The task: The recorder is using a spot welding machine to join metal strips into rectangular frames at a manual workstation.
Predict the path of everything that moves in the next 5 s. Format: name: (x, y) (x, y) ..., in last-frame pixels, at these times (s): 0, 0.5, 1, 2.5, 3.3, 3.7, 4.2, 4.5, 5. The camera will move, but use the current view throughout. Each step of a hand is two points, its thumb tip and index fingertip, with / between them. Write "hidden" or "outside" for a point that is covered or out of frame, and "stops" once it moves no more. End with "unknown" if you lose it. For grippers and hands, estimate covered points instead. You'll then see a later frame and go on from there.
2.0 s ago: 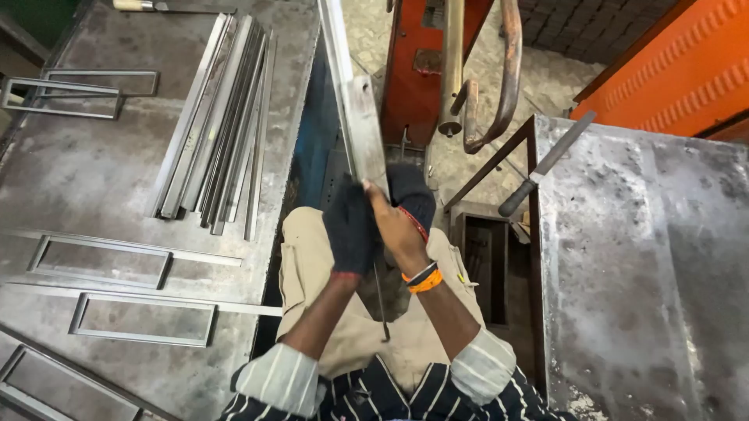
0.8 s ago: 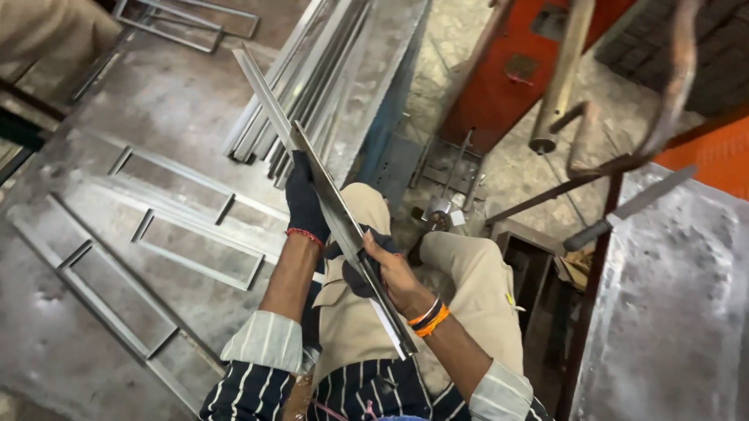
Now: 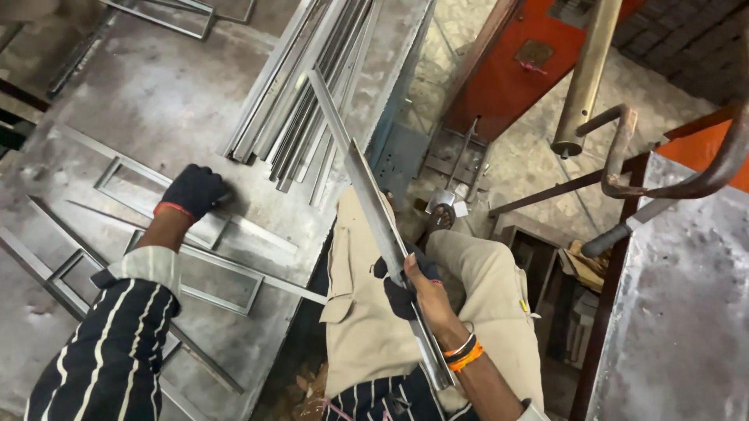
flat metal jig plate with rod: (379, 213) (399, 210) (438, 234) (625, 271) (648, 274) (645, 229) (674, 143) (684, 154) (640, 239)
long metal strip: (374, 228) (399, 235) (458, 270) (696, 309) (722, 306) (721, 244) (726, 152) (740, 156) (710, 256)
rectangular metal frame with long rail: (160, 202) (176, 80) (381, 149) (653, 240) (673, 235) (670, 189) (688, 113) (701, 117) (660, 201)
left hand: (216, 193)/(218, 196) (131, 32)/outside (350, 77)/(328, 37) (612, 221)/(622, 159) (607, 220)/(606, 188) (598, 212)/(612, 179) (651, 141)/(643, 127) (650, 151)/(650, 132) (599, 221)/(601, 196)
right hand: (411, 253)/(385, 272) (429, 256)/(395, 277) (460, 288)/(414, 287) (603, 329)/(575, 310) (626, 331)/(588, 319) (622, 282)/(563, 291) (647, 196)/(587, 210) (648, 208)/(609, 208) (614, 302)/(596, 276)

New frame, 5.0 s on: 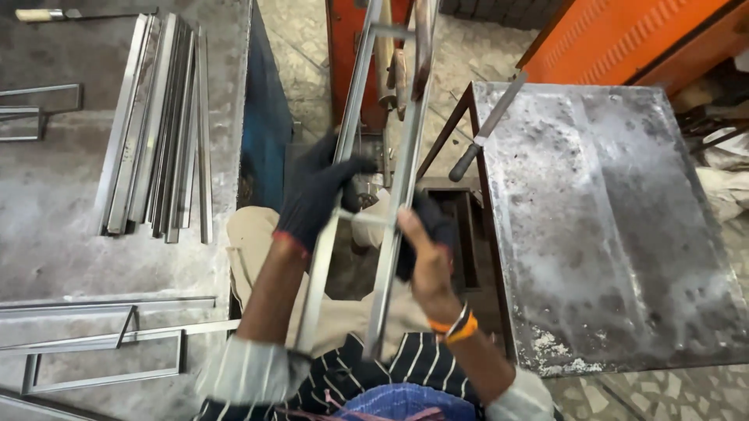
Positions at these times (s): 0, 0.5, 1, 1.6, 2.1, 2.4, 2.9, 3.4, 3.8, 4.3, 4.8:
flat metal jig plate with rod: (415, 158) (406, 222) (355, 189) (180, 361) (178, 258) (257, 209) (287, 223) (292, 226) (287, 206) (285, 137) (280, 183)
long metal strip: (406, 146) (415, 232) (311, 221) (17, 416) outside outside stops
rectangular metal frame with long rail: (379, 123) (377, 196) (296, 191) outside outside outside stops
long metal strip: (205, 133) (205, 133) (205, 133) (205, 133) (205, 133) (205, 133) (208, 148) (235, 193) (245, 140) (278, 108) (278, 171)
left hand: (360, 156)/(361, 137) (345, 226)/(351, 200) (297, 227)/(289, 195) (49, 408)/outside outside (147, 306)/(121, 303) (195, 234)/(190, 232) (227, 220)/(239, 214) (266, 203)/(267, 195) (298, 235)/(293, 219) (231, 199)/(249, 184)
right hand: (418, 214)/(408, 201) (390, 287)/(377, 273) (343, 235)/(362, 278) (207, 366)/(223, 372) (206, 292)/(194, 285) (269, 251)/(258, 239) (294, 257)/(289, 253) (295, 249)/(294, 248) (289, 228)/(306, 226) (288, 181)/(274, 194) (305, 222)/(297, 208)

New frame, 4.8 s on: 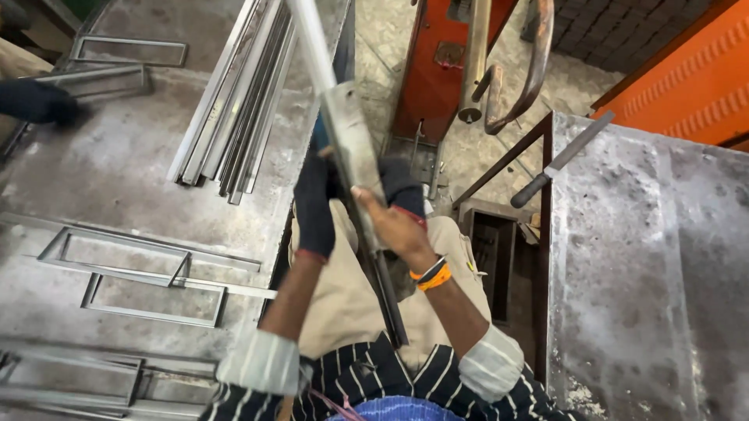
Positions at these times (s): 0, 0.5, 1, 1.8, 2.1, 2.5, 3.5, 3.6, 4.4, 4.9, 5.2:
flat metal jig plate with rod: (355, 161) (294, 203) (287, 219) (336, 201) (334, 195) (353, 186) (460, 174) (473, 175) (504, 201) (513, 181) (510, 154)
long metal strip: (345, 152) (286, 206) (289, 232) (338, 216) (330, 209) (348, 201) (449, 191) (461, 191) (501, 187) (511, 166) (507, 145)
rectangular metal frame with long rail: (115, 256) (115, 256) (115, 256) (129, 191) (246, 157) (308, 162) (435, 165) (452, 164) (502, 155) (509, 130) (503, 103)
left hand: (317, 164)/(334, 154) (249, 163)/(277, 169) (202, 220)/(205, 214) (115, 146)/(113, 146) (206, 104)/(186, 75) (272, 113)/(270, 96) (395, 133)/(397, 126) (413, 147)/(414, 135) (457, 163)/(452, 122) (462, 153)/(449, 117) (461, 144)/(452, 107)
right hand: (371, 203)/(363, 188) (335, 239)/(320, 257) (328, 241)/(319, 265) (368, 225)/(349, 260) (364, 233)/(343, 258) (379, 241)/(346, 253) (467, 255)/(437, 263) (478, 258)/(451, 266) (500, 259)/(474, 273) (502, 237)/(470, 241) (503, 202)/(471, 215)

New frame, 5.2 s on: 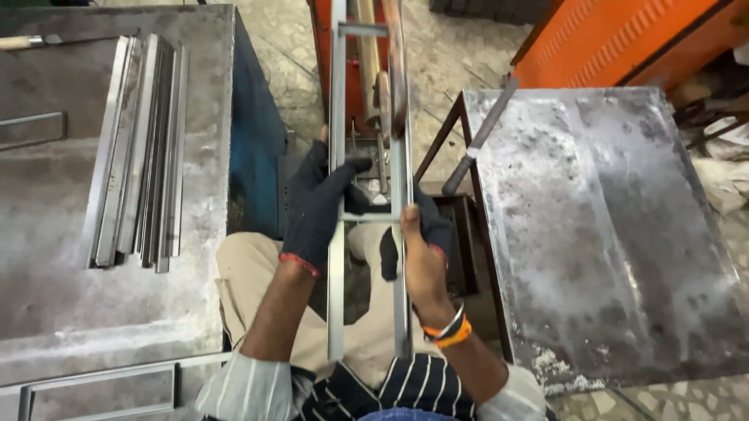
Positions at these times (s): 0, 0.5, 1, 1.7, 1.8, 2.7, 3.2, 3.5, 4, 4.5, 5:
flat metal jig plate with rod: (410, 158) (407, 107) (414, 144) (401, 241) (402, 251) (201, 359) (191, 290) (248, 244) (322, 252) (314, 254) (300, 219)
long metal strip: (400, 152) (396, 95) (402, 136) (392, 222) (394, 232) (95, 346) outside outside outside outside hidden
rectangular metal frame with long rail: (366, 123) (361, 71) (366, 116) (361, 227) (360, 236) outside outside outside outside outside hidden
long metal strip: (180, 150) (180, 150) (180, 150) (180, 150) (180, 150) (180, 150) (180, 150) (180, 150) (185, 149) (233, 211) (250, 131)
left hand: (350, 165)/(335, 126) (351, 113)/(356, 105) (353, 153)/(357, 139) (337, 269)/(332, 225) (338, 267)/(341, 239) (62, 389)/(59, 392) outside (152, 312)/(139, 305) (172, 243)/(169, 246) (216, 245)/(238, 237) (269, 217)/(285, 222)
right hand: (413, 208)/(390, 227) (411, 155)/(388, 181) (425, 198)/(408, 191) (394, 327)/(378, 314) (392, 329)/(375, 311) (232, 362)/(258, 377) (219, 321)/(216, 319) (250, 275)/(245, 266) (319, 274)/(317, 264) (309, 281)/(309, 270) (305, 244)/(309, 242)

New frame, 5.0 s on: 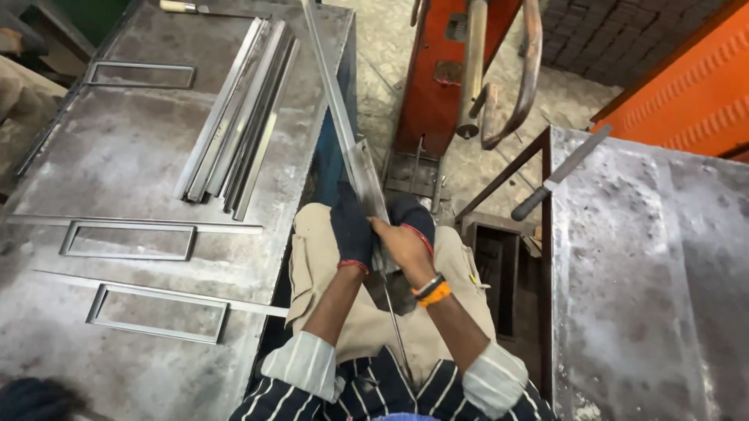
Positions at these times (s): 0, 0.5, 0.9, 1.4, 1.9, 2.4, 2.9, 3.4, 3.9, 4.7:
flat metal jig plate with rod: (373, 201) (407, 158) (363, 212) (289, 237) (297, 238) (338, 216) (334, 208) (342, 204) (390, 189) (499, 215)
long metal strip: (339, 117) (392, 141) (352, 206) (295, 247) (319, 253) (351, 233) (342, 230) (344, 224) (386, 214) (470, 214)
rectangular metal frame with long rail: (158, 312) (158, 312) (158, 312) (158, 312) (158, 312) (149, 335) (130, 198) (295, 175) (358, 191) (456, 186)
left hand: (349, 192)/(358, 202) (397, 255)/(405, 266) (339, 174)/(353, 169) (248, 199)/(278, 198) (235, 247)/(236, 242) (170, 309)/(176, 303) (85, 175)/(53, 146) (261, 148)/(268, 146) (331, 153)/(330, 137) (447, 177)/(440, 133)
right hand: (375, 224)/(374, 225) (403, 176)/(416, 214) (373, 245)/(369, 226) (335, 269)/(311, 292) (339, 259)/(322, 294) (371, 239)/(364, 259) (367, 240)/(350, 265) (370, 258)/(342, 271) (417, 262)/(397, 271) (500, 289)/(475, 297)

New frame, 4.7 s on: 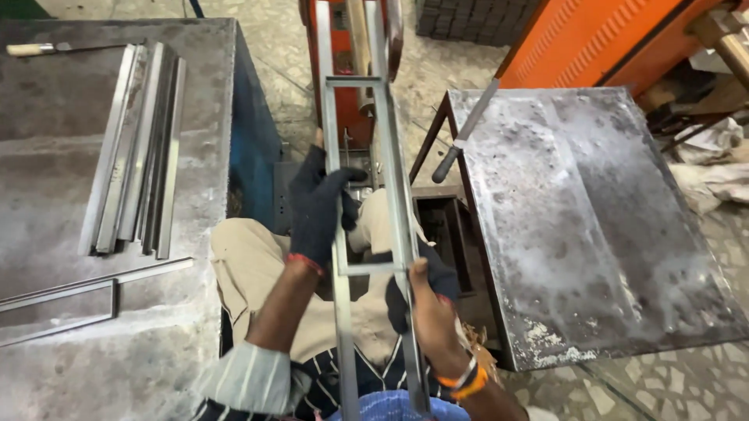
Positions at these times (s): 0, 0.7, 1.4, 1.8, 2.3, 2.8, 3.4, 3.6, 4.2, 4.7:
flat metal jig plate with rod: (404, 193) (403, 195) (410, 172) (406, 147) (404, 79) (389, 174) (391, 232) (359, 205) (228, 325) (220, 260)
long metal strip: (396, 199) (394, 186) (400, 159) (396, 133) (396, 73) (382, 162) (383, 215) (348, 194) (150, 305) outside
rectangular metal frame with long rail: (363, 175) (362, 155) (372, 131) (369, 108) (368, 50) (352, 138) (349, 201) (310, 188) (65, 326) outside
left hand: (343, 169)/(328, 129) (350, 157)/(331, 111) (361, 156)/(360, 144) (350, 157)/(346, 120) (356, 94)/(360, 79) (333, 179)/(332, 154) (328, 248)/(318, 208) (305, 237)/(292, 198) (125, 331)/(106, 327) outside
right hand: (420, 261)/(402, 275) (409, 258)/(386, 271) (413, 226)/(386, 231) (411, 201)/(384, 219) (401, 136)/(397, 130) (383, 232)/(373, 227) (378, 304)/(363, 308) (363, 285)/(344, 259) (254, 333)/(275, 342) (247, 281)/(239, 279)

